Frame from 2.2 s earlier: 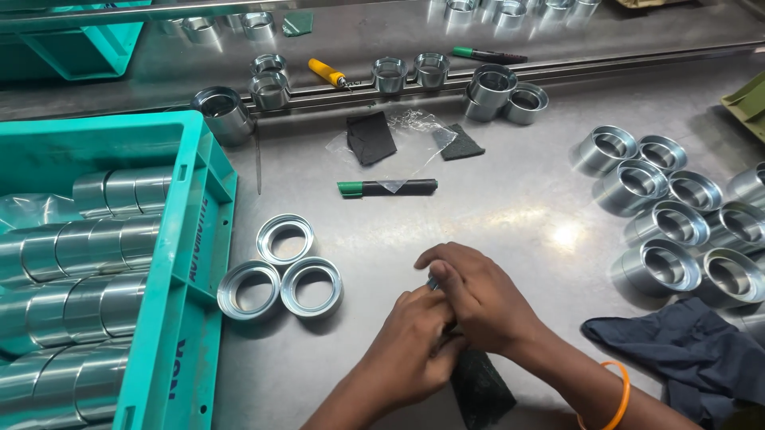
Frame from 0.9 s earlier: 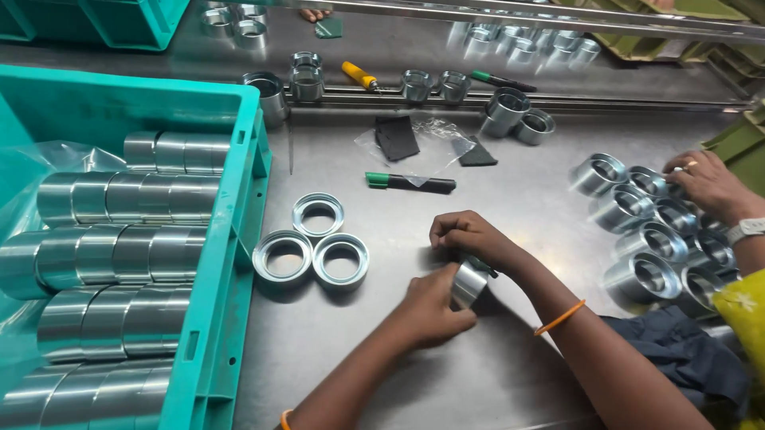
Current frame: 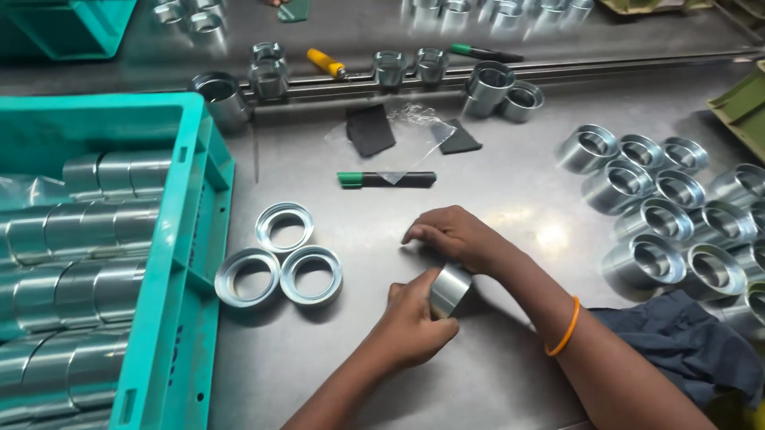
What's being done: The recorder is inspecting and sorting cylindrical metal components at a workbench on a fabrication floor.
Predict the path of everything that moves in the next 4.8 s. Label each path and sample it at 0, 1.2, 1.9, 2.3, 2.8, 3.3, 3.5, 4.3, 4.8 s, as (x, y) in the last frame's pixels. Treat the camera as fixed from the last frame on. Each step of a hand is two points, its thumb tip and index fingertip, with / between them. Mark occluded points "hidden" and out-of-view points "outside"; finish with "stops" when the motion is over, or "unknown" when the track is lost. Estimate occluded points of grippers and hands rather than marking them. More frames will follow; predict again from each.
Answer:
shiny steel ring: (449, 290) (426, 238) (425, 240) (404, 239) (374, 250) (389, 272) (398, 267) (365, 253) (365, 253)
shiny steel ring: (617, 186) (617, 186) (617, 186) (617, 186) (617, 186) (617, 186) (617, 186) (417, 243) (428, 254)
left hand: (451, 319)/(452, 289) (436, 263)/(434, 253) (442, 269)/(433, 249) (382, 238)/(404, 237) (318, 232)/(374, 214) (377, 253)/(335, 198) (425, 279)/(353, 189) (421, 264)/(414, 245) (446, 287)/(431, 262)
right hand: (407, 241)/(406, 244) (432, 231)/(413, 205) (421, 242)/(403, 215) (417, 236)/(405, 227) (405, 290)/(395, 257) (456, 238)/(430, 251) (515, 170)/(547, 145) (429, 231)/(412, 205) (418, 252)/(403, 225)

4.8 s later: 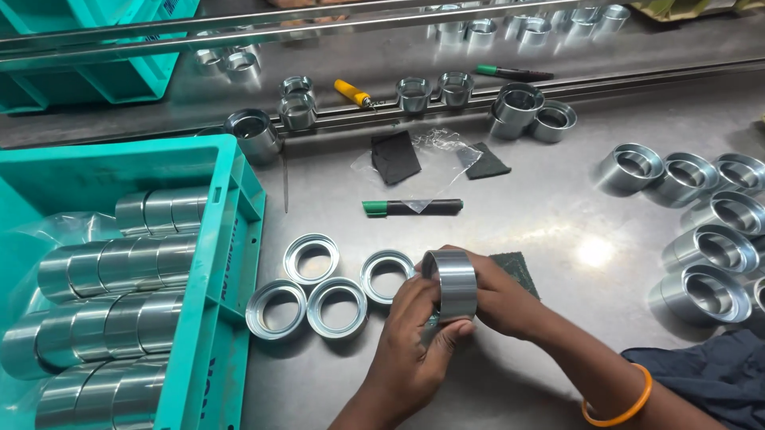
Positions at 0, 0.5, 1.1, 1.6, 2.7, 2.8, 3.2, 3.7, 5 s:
shiny steel ring: (451, 285) (449, 291) (439, 293) (420, 293) (452, 318) (461, 318) (466, 313) (445, 310) (463, 311)
left hand: (468, 324)/(453, 296) (470, 328)/(463, 305) (461, 320)/(457, 295) (409, 294)/(435, 300) (471, 338)/(463, 325) (485, 344)/(465, 320) (481, 343)/(468, 316) (468, 338)/(458, 321) (490, 347)/(475, 314)
right hand: (440, 284)/(425, 255) (444, 288)/(427, 260) (438, 293)/(415, 275) (434, 290)/(415, 273) (421, 178)/(403, 163) (406, 161)/(397, 155) (414, 168)/(402, 162) (479, 310)/(451, 311) (466, 307)/(453, 285)

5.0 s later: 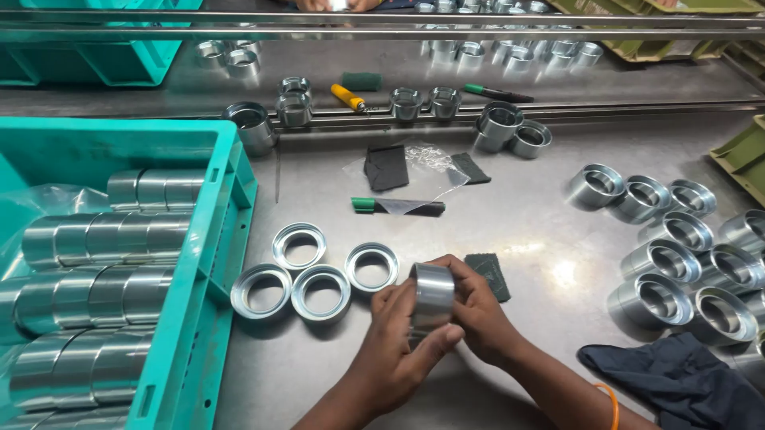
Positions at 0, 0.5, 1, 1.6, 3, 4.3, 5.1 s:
shiny steel ring: (432, 299) (438, 302) (435, 305) (428, 333) (417, 333) (466, 319) (461, 319)
left hand: (453, 329)/(442, 300) (448, 319)/(451, 319) (445, 320)/(447, 326) (459, 353)/(441, 342) (448, 345)/(437, 321) (483, 362)/(472, 339) (479, 358)/(469, 339)
right hand: (435, 297)/(425, 276) (436, 297)/(442, 268) (433, 304)/(428, 266) (398, 174)/(386, 152) (456, 364)/(429, 310) (461, 314)/(446, 283) (453, 316)/(437, 286)

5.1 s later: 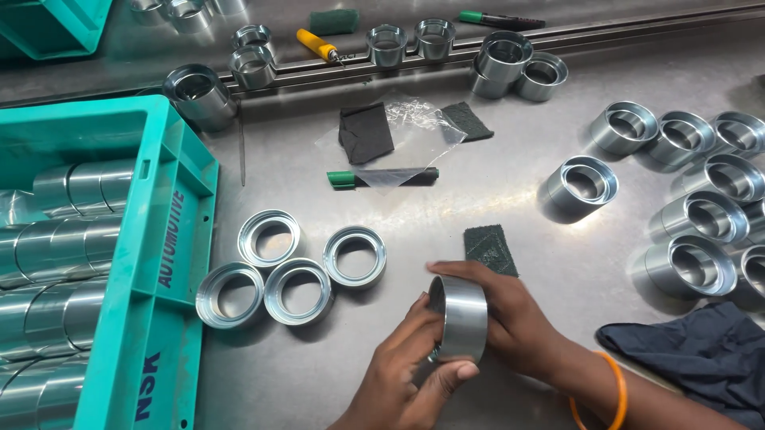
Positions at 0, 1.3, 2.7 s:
shiny steel ring: (458, 319) (414, 328) (349, 351)
shiny steel ring: (576, 189) (576, 189) (459, 323)
left hand: (479, 370)/(469, 340) (349, 276)/(424, 270) (479, 378)/(461, 337)
right hand: (450, 310)/(429, 277) (451, 388)/(412, 316) (456, 310)/(430, 281)

